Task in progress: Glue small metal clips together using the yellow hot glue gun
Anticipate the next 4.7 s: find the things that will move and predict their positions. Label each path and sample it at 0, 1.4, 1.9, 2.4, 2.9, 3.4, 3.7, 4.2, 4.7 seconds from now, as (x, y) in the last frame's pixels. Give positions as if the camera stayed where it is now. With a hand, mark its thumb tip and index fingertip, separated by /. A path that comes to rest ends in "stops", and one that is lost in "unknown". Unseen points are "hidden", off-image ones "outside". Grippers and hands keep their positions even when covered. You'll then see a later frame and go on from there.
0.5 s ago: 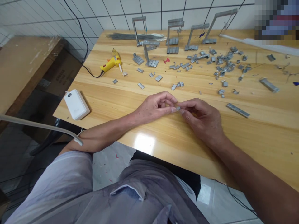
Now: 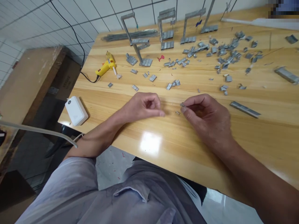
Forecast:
small grey metal clip: (183, 106) (179, 108) (176, 110) (175, 113) (174, 114) (171, 113) (173, 110) (174, 110) (171, 112)
left hand: (167, 118)/(157, 110) (170, 115)/(170, 106) (169, 108)/(168, 110) (170, 116)/(170, 116) (170, 116)/(171, 120) (168, 117)/(169, 118) (169, 114)/(171, 117) (170, 115)/(170, 117) (167, 115)/(165, 119)
right hand: (183, 109)/(183, 107) (180, 109)/(179, 106) (178, 112)/(177, 110) (175, 115)/(175, 113) (177, 116)/(174, 115) (175, 116)/(170, 116) (175, 113)/(175, 112) (177, 113)/(175, 111) (175, 114)/(170, 113)

